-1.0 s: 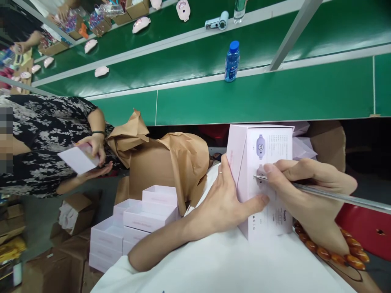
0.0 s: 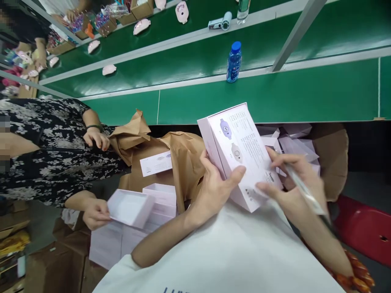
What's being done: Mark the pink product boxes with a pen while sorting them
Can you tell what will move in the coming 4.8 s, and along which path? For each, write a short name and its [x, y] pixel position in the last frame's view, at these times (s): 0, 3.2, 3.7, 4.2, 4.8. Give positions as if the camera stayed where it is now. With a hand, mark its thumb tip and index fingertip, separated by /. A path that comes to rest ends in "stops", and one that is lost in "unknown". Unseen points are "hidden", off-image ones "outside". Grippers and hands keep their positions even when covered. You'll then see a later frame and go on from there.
pen with black cap: [305, 194] hidden [245, 161] [264, 175] [286, 188]
pink product box: [239, 155] [298, 141] stops
pink product box: [156, 164] [159, 163] [178, 176] [210, 147] [221, 159]
left hand: [240, 164]/[211, 149] [163, 175]/[165, 152] [166, 188]/[186, 159] [200, 161]/[189, 142] [219, 174]/[202, 160]

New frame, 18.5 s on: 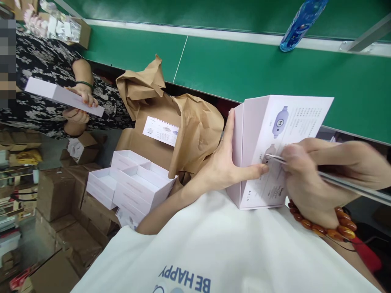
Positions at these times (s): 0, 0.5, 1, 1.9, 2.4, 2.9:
pink product box: [275, 151] [288, 164] [273, 150] [314, 145] [326, 143] [326, 143]
pink product box: [161, 131] [161, 131] [161, 131] [161, 131] [161, 131] [152, 122]
left hand: [277, 176]/[235, 105] [253, 143]/[267, 153] [207, 95]/[237, 98] [274, 133]/[264, 126] [177, 126]/[176, 112] [155, 137]/[154, 111]

